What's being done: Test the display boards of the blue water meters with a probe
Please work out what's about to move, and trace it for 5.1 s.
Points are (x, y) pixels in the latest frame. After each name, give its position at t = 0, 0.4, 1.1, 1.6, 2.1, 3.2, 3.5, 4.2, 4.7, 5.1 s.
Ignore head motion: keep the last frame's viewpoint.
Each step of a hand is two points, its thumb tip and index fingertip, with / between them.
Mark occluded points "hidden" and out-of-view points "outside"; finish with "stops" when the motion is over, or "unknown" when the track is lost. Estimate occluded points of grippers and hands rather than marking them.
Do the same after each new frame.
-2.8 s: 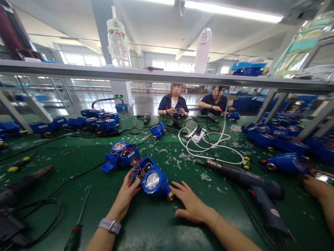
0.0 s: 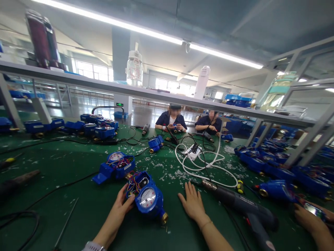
blue water meter with round dial: (148, 197) (148, 196) (157, 192) (161, 192) (162, 191) (155, 207) (155, 207) (151, 206) (154, 205) (155, 205)
blue cover with green display board: (130, 185) (130, 185) (132, 183) (135, 188) (137, 186) (131, 193) (135, 200) (139, 200) (143, 203) (144, 204)
left hand: (134, 191)/(129, 183) (133, 190)/(129, 183) (137, 193)/(125, 185) (136, 190)/(133, 187) (131, 190)/(136, 193) (124, 186)/(129, 181) (130, 190)/(136, 184) (142, 202)/(139, 182) (144, 205)/(141, 184) (144, 205)/(143, 185)
right hand: (179, 194)/(185, 183) (180, 193)/(176, 192) (167, 214)/(172, 192) (173, 206)/(176, 191) (173, 204)/(176, 192) (171, 210)/(171, 195) (171, 210)/(171, 196) (150, 219)/(155, 200) (157, 215)/(155, 214) (160, 213)/(156, 215)

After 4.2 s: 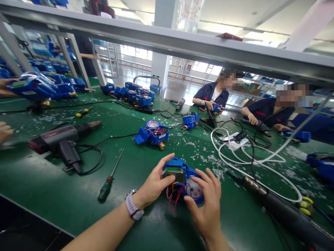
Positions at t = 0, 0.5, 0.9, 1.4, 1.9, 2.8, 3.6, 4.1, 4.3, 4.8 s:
blue water meter with round dial: (187, 183) (189, 183) (191, 184) (189, 183) (190, 183) (189, 177) (187, 181) (185, 183) stops
blue cover with green display board: (175, 173) (177, 176) (178, 177) (177, 178) (179, 182) (190, 187) (203, 206) (215, 198) (219, 189) (209, 183)
left hand: (179, 177)/(175, 155) (180, 180)/(176, 157) (180, 180)/(178, 159) (181, 178)/(177, 159) (183, 181)/(180, 161) (180, 194)/(187, 193) (177, 202)/(176, 176) (172, 181)/(176, 185) (170, 182)/(176, 184) (170, 179)/(175, 175)
right hand: (186, 196)/(192, 180) (190, 193)/(189, 192) (194, 193)/(190, 193) (191, 193)/(190, 194) (185, 196)/(194, 178) (193, 196)/(202, 181) (197, 203)/(195, 193) (201, 199)/(204, 192) (205, 192)/(209, 186) (203, 190)/(207, 185)

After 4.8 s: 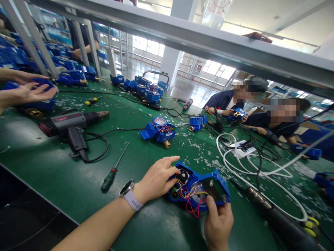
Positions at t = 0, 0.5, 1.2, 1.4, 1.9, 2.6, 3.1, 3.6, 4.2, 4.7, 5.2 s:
blue water meter with round dial: (190, 188) (191, 187) (192, 187) (192, 187) (195, 186) (198, 188) (199, 189) (201, 193) (199, 192) stops
blue cover with green display board: (214, 188) (213, 189) (212, 188) (211, 188) (204, 190) (199, 189) (197, 189) (198, 194) (205, 197) (202, 196) (200, 195)
left hand: (174, 179)/(180, 175) (175, 180)/(179, 179) (182, 190)/(188, 193) (192, 211)/(191, 196) (191, 190)/(190, 188) (190, 187)/(187, 198) (188, 182)/(191, 194) (190, 181)/(184, 199) (197, 196)/(184, 205) (193, 184)/(187, 202) (190, 183)/(182, 201)
right hand: (208, 195)/(211, 190) (208, 194)/(211, 187) (211, 195)/(212, 186) (211, 196)/(212, 185) (206, 202)/(208, 184) (199, 202)/(212, 183) (204, 202)/(208, 188) (209, 214)/(213, 188) (207, 201)/(211, 191) (209, 214)/(212, 187) (198, 205)/(210, 187)

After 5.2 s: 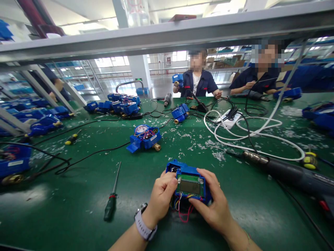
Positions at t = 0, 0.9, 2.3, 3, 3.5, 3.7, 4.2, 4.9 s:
blue cover with green display board: (190, 184) (192, 181) (192, 182) (190, 183) (189, 184) (188, 184) (193, 185) (194, 206)
left hand: (176, 177)/(178, 197) (184, 191)/(190, 189) (182, 190)/(183, 194) (179, 187)/(182, 195) (178, 182)/(187, 188) (178, 181)/(187, 188) (181, 193)/(184, 187) (181, 202)/(191, 198)
right hand: (191, 194)/(196, 172) (193, 189)/(199, 170) (203, 188)/(198, 174) (202, 188)/(197, 174) (200, 191)/(198, 174) (201, 191)/(198, 174) (209, 197)/(200, 175) (195, 223)/(190, 193)

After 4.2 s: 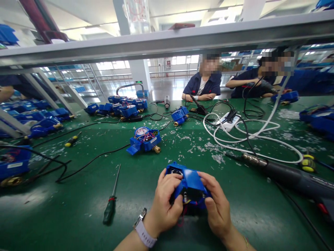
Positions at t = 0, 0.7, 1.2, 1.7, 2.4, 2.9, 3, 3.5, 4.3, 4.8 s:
blue water meter with round dial: (187, 183) (188, 184) (190, 188) (187, 188) (190, 159) (193, 163) stops
blue cover with green display board: (193, 187) (194, 208) (193, 219) (193, 229) (183, 181) (172, 202) (174, 202) (177, 204) (186, 179) (182, 189)
left hand: (181, 195)/(185, 190) (181, 204)/(191, 200) (191, 210)/(188, 194) (166, 174)/(164, 166) (168, 168)/(169, 159) (169, 184)/(166, 168) (169, 182)/(166, 176) (178, 185)/(170, 194) (182, 182)/(180, 177) (176, 184)/(179, 183)
right hand: (208, 199)/(200, 177) (196, 225)/(190, 195) unknown

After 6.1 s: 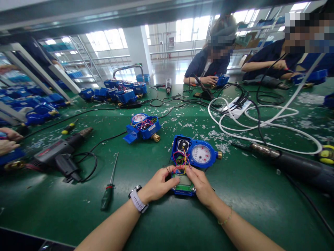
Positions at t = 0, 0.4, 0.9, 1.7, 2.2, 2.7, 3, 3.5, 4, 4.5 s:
left hand: (182, 179)/(181, 177) (184, 177)/(181, 179) (183, 176)/(183, 177) (181, 200)/(185, 171) (181, 199)/(185, 169) (181, 199)/(185, 172) (181, 199)/(185, 171) (178, 199)/(185, 169) (174, 196)/(184, 169) (176, 196)/(184, 172)

